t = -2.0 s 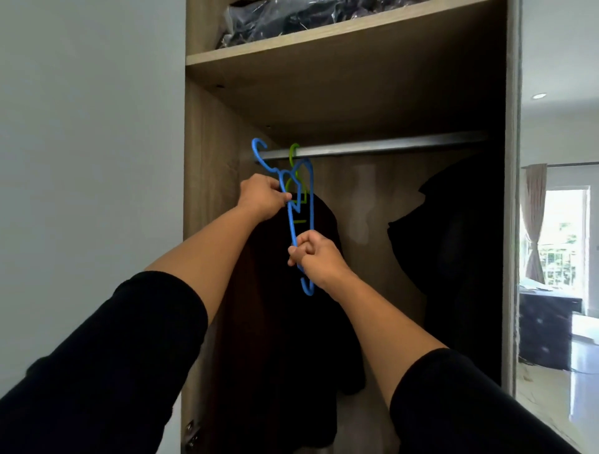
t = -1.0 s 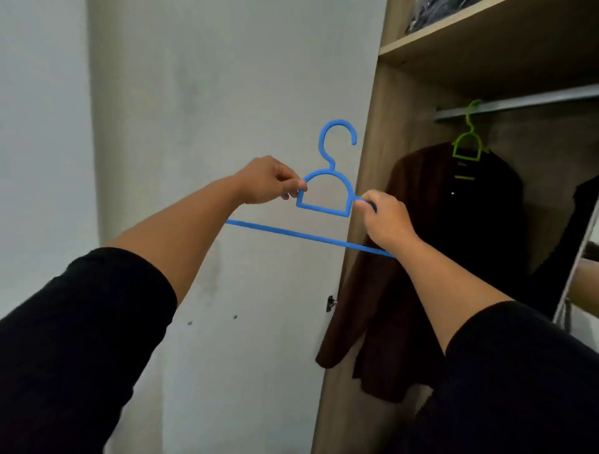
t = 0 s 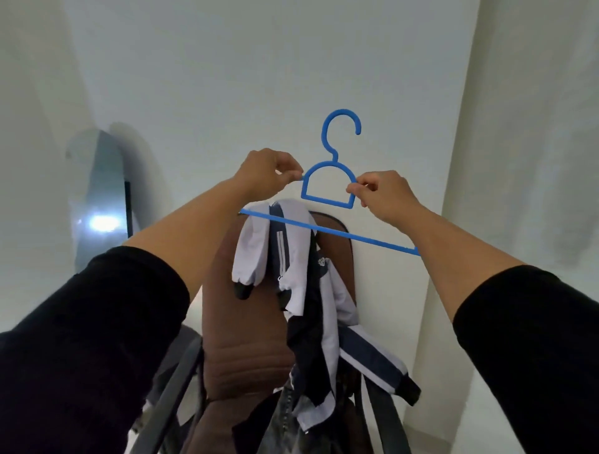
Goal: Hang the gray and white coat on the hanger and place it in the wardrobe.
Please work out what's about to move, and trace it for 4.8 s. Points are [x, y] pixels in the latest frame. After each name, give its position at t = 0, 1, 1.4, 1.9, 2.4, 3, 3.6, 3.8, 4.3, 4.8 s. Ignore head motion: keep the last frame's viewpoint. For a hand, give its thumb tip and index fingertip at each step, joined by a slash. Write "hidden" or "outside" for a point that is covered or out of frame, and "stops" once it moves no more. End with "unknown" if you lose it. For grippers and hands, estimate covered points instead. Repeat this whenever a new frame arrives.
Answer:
blue plastic hanger: [328, 190] [357, 208] [351, 210] [324, 201] [305, 145] [327, 135] [305, 169] [311, 175] [315, 171] [300, 184]
gray and white coat: [307, 304] [311, 302] [306, 304] [304, 292] [289, 278] [306, 287] [252, 304] [255, 299] [273, 299] [273, 296]
left hand: [298, 170]/[300, 171] [311, 220]/[320, 220] [312, 225]/[314, 218] [291, 200]/[294, 202] [306, 153]/[304, 154] [266, 214]/[271, 216] [223, 166]/[216, 181] [223, 166]/[214, 176] [240, 154]/[235, 170] [275, 151]/[267, 168]
right hand: [350, 182]/[350, 191] [368, 205]/[369, 208] [361, 208]/[363, 210] [317, 214]/[328, 209] [312, 167]/[315, 172] [331, 158]/[335, 163] [319, 163]/[314, 186] [325, 168]/[321, 192] [327, 163]/[327, 186] [310, 176]/[312, 196]

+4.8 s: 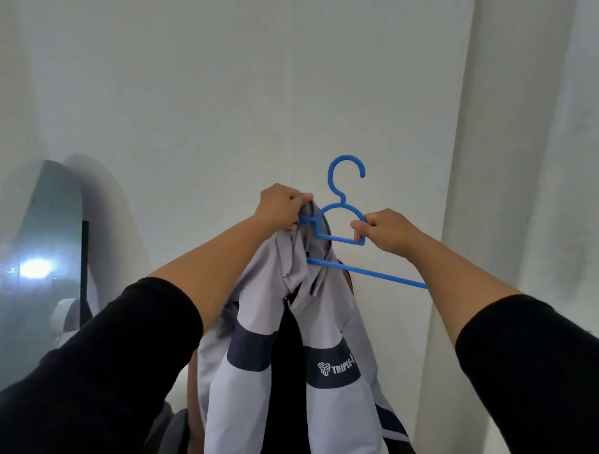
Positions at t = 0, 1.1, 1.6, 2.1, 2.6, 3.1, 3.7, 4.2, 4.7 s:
blue plastic hanger: [341, 228] [317, 184] [307, 171] [279, 198] [301, 203] [293, 184] [305, 191] [377, 197] [537, 207]
gray and white coat: [290, 351] [285, 323] [277, 322] [283, 330] [290, 321] [311, 306] [303, 315] [360, 336] [472, 368]
left hand: [309, 194]/[303, 212] [295, 157]/[296, 164] [284, 141]/[282, 152] [260, 172]/[265, 180] [279, 177]/[277, 180] [275, 160]/[276, 166] [298, 169]/[298, 169] [312, 199]/[320, 204] [418, 199]/[426, 203]
right hand: [352, 220]/[353, 241] [317, 267]/[335, 253] [351, 242]/[347, 243] [370, 229]/[366, 232] [347, 221]/[347, 233] [309, 203]/[318, 217] [360, 187]/[360, 192] [439, 199]/[436, 204] outside

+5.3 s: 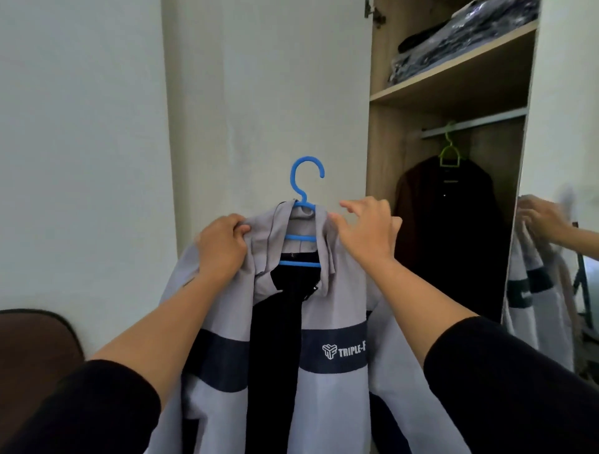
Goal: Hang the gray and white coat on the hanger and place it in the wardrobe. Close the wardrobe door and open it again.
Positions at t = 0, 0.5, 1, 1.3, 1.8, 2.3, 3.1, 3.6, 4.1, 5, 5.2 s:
blue plastic hanger: [301, 228] [362, 201] [399, 171] [423, 158] [453, 142] [464, 146] [455, 148] hidden hidden hidden hidden
gray and white coat: [285, 346] [347, 298] [374, 257] [391, 243] [417, 220] [423, 221] [418, 257] stops
white wardrobe door: [295, 178] [295, 178] [295, 178] [295, 178] [295, 178] [295, 178] [295, 178] [295, 178] [295, 178] [289, 259] [308, 269]
left hand: [239, 224]/[245, 225] [321, 208]/[322, 207] [357, 203]/[359, 201] [386, 188]/[389, 176] [415, 167]/[418, 157] [431, 167]/[435, 157] [362, 206]/[366, 193] [283, 225]/[281, 206] [225, 226]/[220, 204] [249, 232]/[249, 223] [284, 239]/[286, 224]
right hand: [335, 208]/[339, 202] [353, 186]/[360, 199] [405, 167]/[414, 171] [432, 153]/[440, 158] [459, 136]/[468, 140] [470, 144]/[477, 147] [411, 196]/[420, 180] [344, 243]/[350, 224] [263, 274]/[263, 261] [261, 325]/[251, 300] [294, 341]/[284, 313]

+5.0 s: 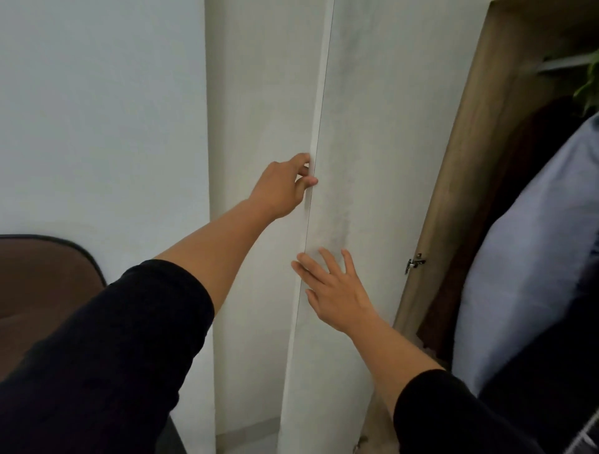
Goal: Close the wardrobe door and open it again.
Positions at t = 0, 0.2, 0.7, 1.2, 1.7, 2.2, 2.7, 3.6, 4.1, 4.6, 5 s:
white wardrobe door: [370, 220] [388, 229] [452, 272] [491, 288] [489, 263] outside stops
left hand: [311, 176]/[311, 163] [368, 191]/[371, 171] [573, 229]/[562, 184] outside outside unknown
right hand: [311, 292]/[301, 261] [357, 320]/[347, 285] [536, 387]/[521, 343] outside outside unknown

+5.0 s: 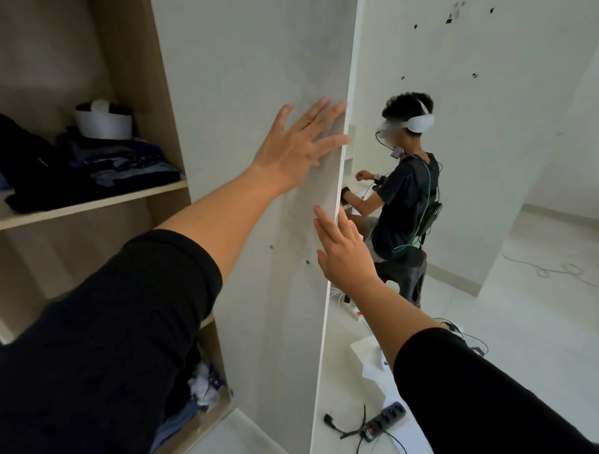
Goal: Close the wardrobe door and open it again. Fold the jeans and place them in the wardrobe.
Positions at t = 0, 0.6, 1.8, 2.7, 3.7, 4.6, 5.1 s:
left hand: [315, 156]/[346, 130] [52, 200]/[31, 160] unknown
right hand: [322, 258]/[324, 228] [213, 235]/[226, 218] unknown

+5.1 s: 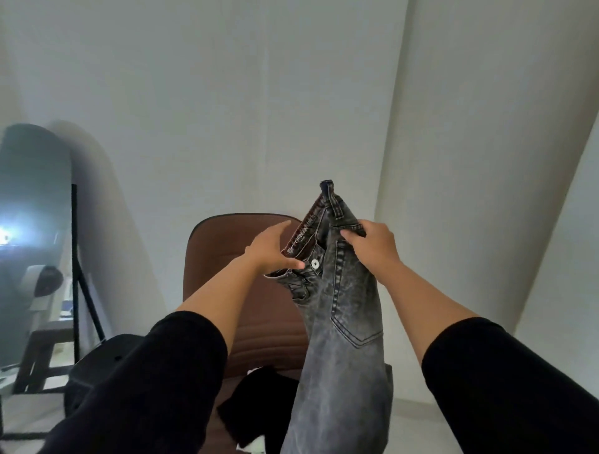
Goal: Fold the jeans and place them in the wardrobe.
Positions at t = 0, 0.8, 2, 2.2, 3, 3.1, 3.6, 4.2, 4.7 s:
dark gray jeans: [342, 346] [325, 371] [318, 375] [329, 371] [321, 322] [320, 324] [322, 329] [324, 320] [341, 338]
left hand: [305, 265]/[288, 221] [331, 226]/[327, 237] [243, 248]/[253, 232] [258, 242]/[283, 243] [302, 183]/[289, 176] [313, 179]/[301, 171] [302, 176]/[294, 169] [272, 181]/[269, 173] [312, 199]/[292, 177]
right hand: [344, 228]/[342, 228] [349, 253]/[347, 246] [387, 229]/[377, 230] [395, 225]/[387, 227] [367, 213]/[359, 212] [347, 209]/[341, 207] [295, 252]/[309, 243] [330, 189]/[335, 192] [346, 181]/[333, 192]

